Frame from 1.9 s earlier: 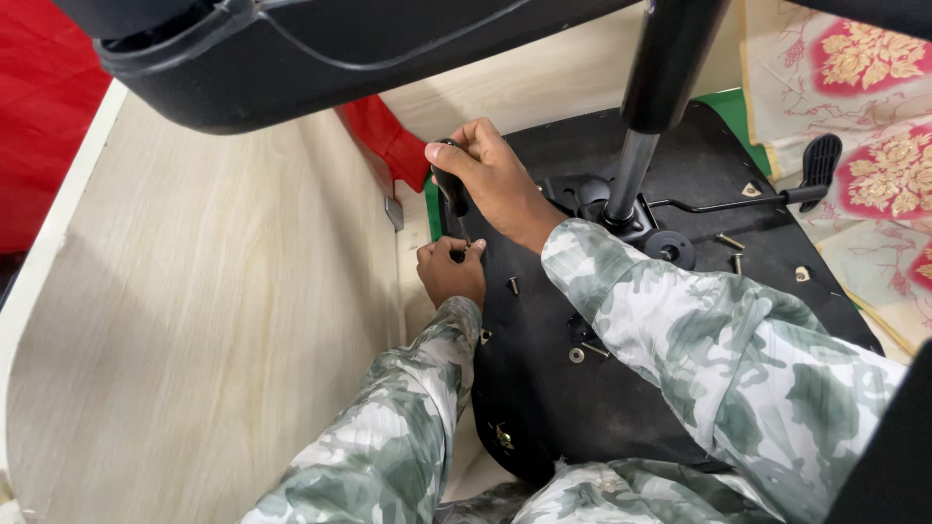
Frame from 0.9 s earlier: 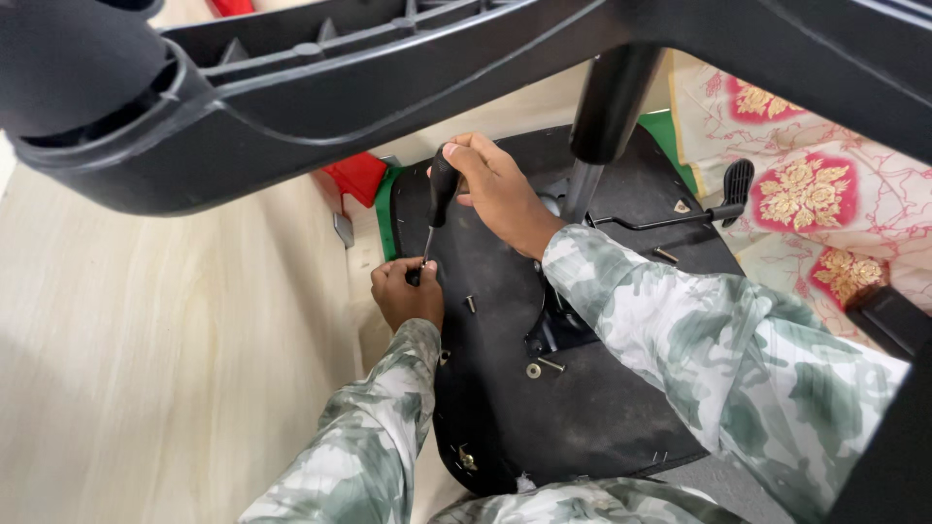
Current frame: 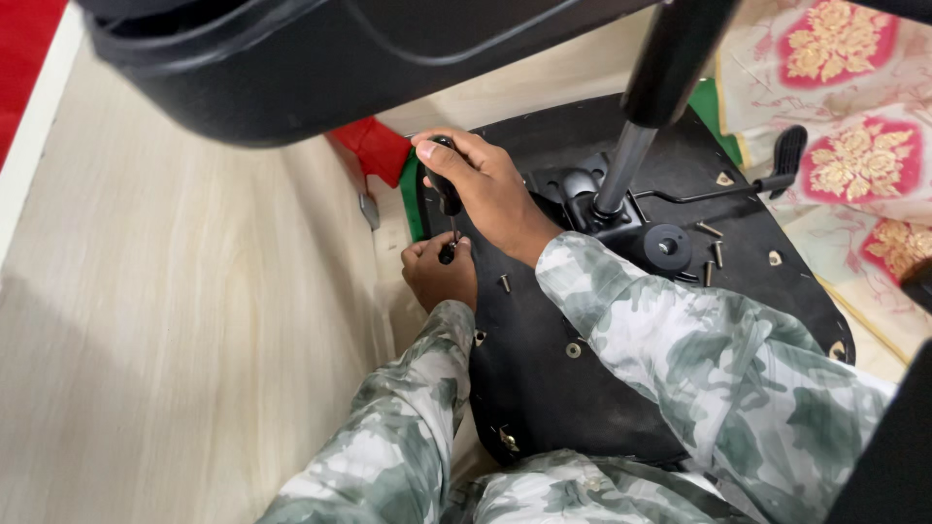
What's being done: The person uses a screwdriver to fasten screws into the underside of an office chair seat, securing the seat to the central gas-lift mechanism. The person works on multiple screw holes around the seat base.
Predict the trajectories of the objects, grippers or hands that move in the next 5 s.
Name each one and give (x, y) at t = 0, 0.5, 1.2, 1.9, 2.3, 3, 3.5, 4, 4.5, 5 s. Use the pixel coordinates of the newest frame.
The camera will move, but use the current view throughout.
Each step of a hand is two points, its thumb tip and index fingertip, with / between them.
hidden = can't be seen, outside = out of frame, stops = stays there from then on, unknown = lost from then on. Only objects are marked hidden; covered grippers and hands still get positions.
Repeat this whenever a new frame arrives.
black-handled screwdriver: (449, 196) (465, 191) (450, 196) (452, 190) (446, 185) (450, 195) (457, 192) (454, 193) (456, 196) (469, 195)
right hand: (426, 149)/(412, 147) (471, 136)/(450, 143) (457, 138)/(439, 154) (454, 127)/(438, 142) (441, 112)/(431, 140) (432, 161)/(422, 156) (451, 146)/(446, 149) (456, 138)/(448, 141) (461, 127)/(441, 149) (458, 138)/(467, 146)

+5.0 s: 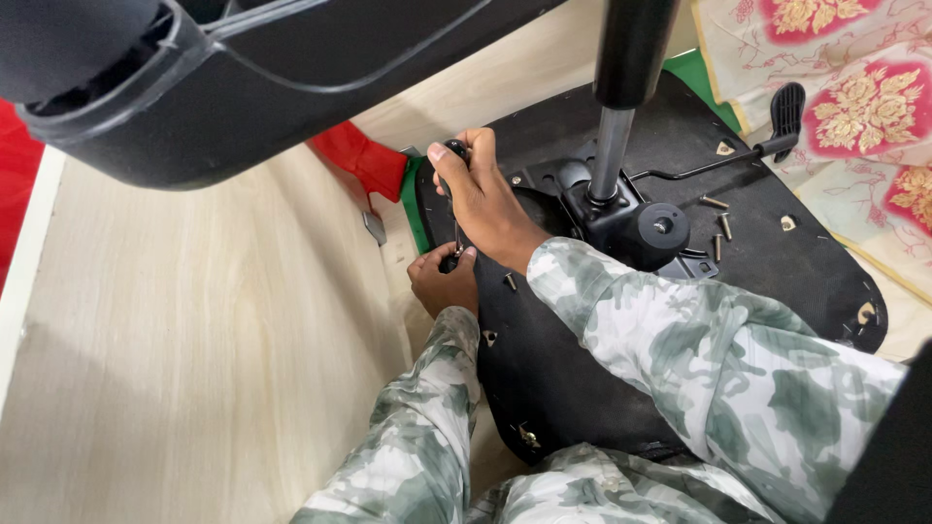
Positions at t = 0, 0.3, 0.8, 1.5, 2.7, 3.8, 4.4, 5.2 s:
black-handled screwdriver: (456, 201) (443, 203) (438, 203) (432, 195) (423, 207) (451, 185) (528, 287) (532, 304)
left hand: (472, 252)/(457, 248) (467, 249)/(456, 248) (468, 251)/(454, 251) (470, 249)/(455, 247) (470, 248)/(455, 249) (467, 246)/(456, 251) (458, 245)/(453, 247) (451, 246)/(449, 245)
right hand: (436, 148)/(448, 154) (434, 156)/(417, 172) (429, 153)/(417, 162) (418, 133)/(412, 160) (393, 166)/(387, 171) (445, 113)/(447, 129) (515, 229)/(533, 221) (497, 271)/(504, 247)

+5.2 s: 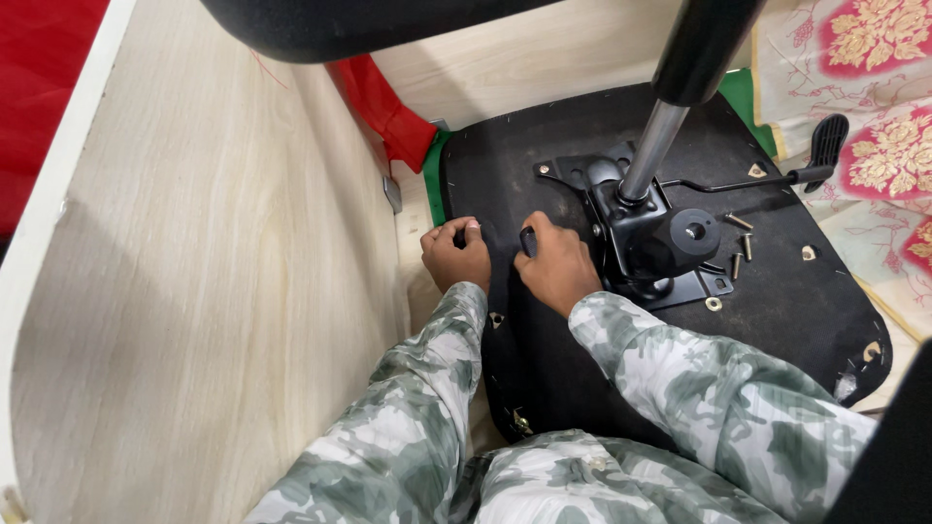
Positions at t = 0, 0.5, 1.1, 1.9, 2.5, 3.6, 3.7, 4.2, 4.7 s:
black-handled screwdriver: (550, 291) (567, 305) (570, 312) stops
right hand: (521, 254)/(530, 231) (517, 267)/(526, 248) stops

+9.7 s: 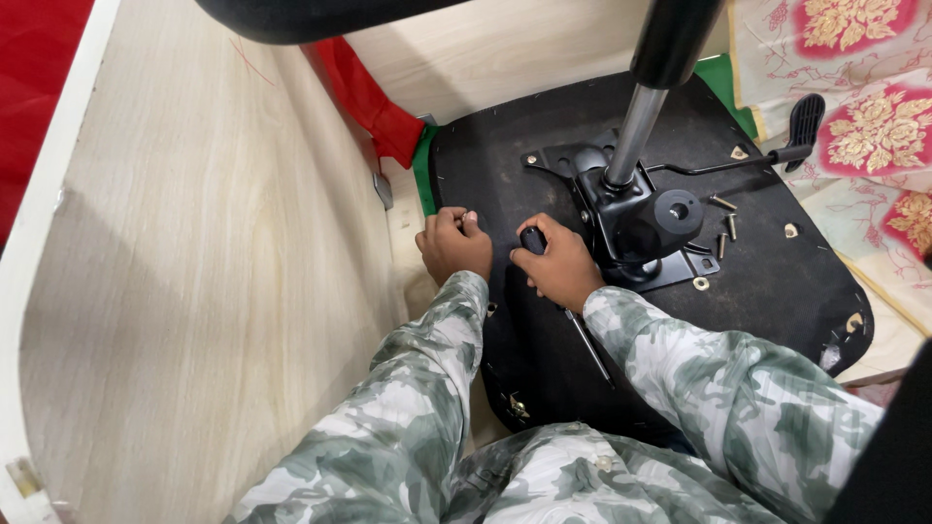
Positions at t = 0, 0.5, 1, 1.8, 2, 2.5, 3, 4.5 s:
black-handled screwdriver: (564, 301) (564, 299) (565, 300) (565, 302) (564, 301) (567, 303) (526, 217) (473, 165)
left hand: (472, 215)/(466, 216) (474, 216)/(469, 212) (473, 217)/(468, 207) (476, 221)/(482, 205) (480, 224)/(474, 215) (478, 212)/(464, 223) (472, 219)/(465, 209) (483, 224)/(472, 218)
right hand: (513, 254)/(519, 239) (515, 254)/(520, 239) (515, 253)/(520, 236) (516, 253)/(520, 235) (517, 253)/(522, 235) (517, 255)/(522, 238) (511, 164)/(513, 139) (466, 116)/(459, 113)

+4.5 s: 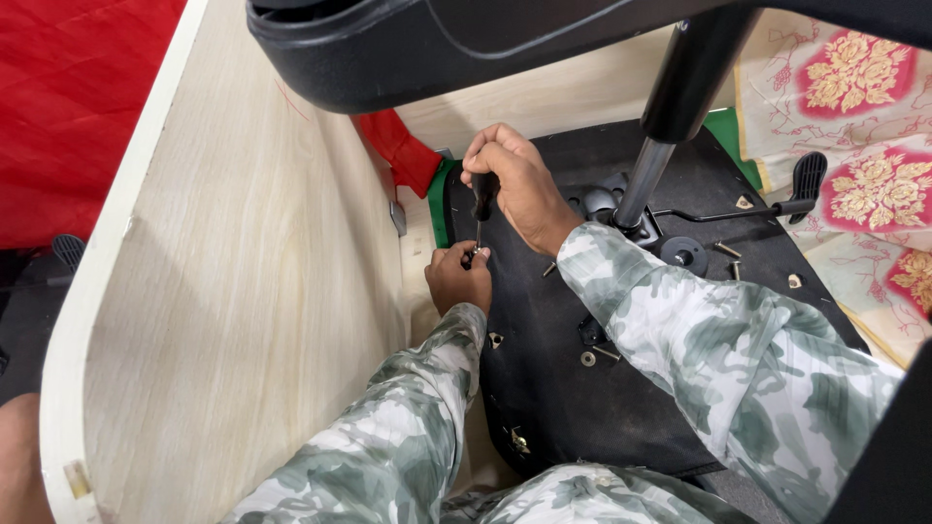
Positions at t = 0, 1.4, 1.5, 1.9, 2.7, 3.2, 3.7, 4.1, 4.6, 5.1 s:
black-handled screwdriver: (482, 204) (469, 200) (470, 198) (468, 198) (462, 206) (482, 203) (467, 202) stops
right hand: (478, 158)/(472, 155) (468, 135)/(460, 151) (469, 131)/(463, 148) (462, 143)/(457, 145) (452, 173)/(442, 160) (460, 162)/(483, 158) (449, 167)/(445, 157) (457, 155)/(460, 157) (463, 154)/(449, 159) (473, 151)/(455, 163)

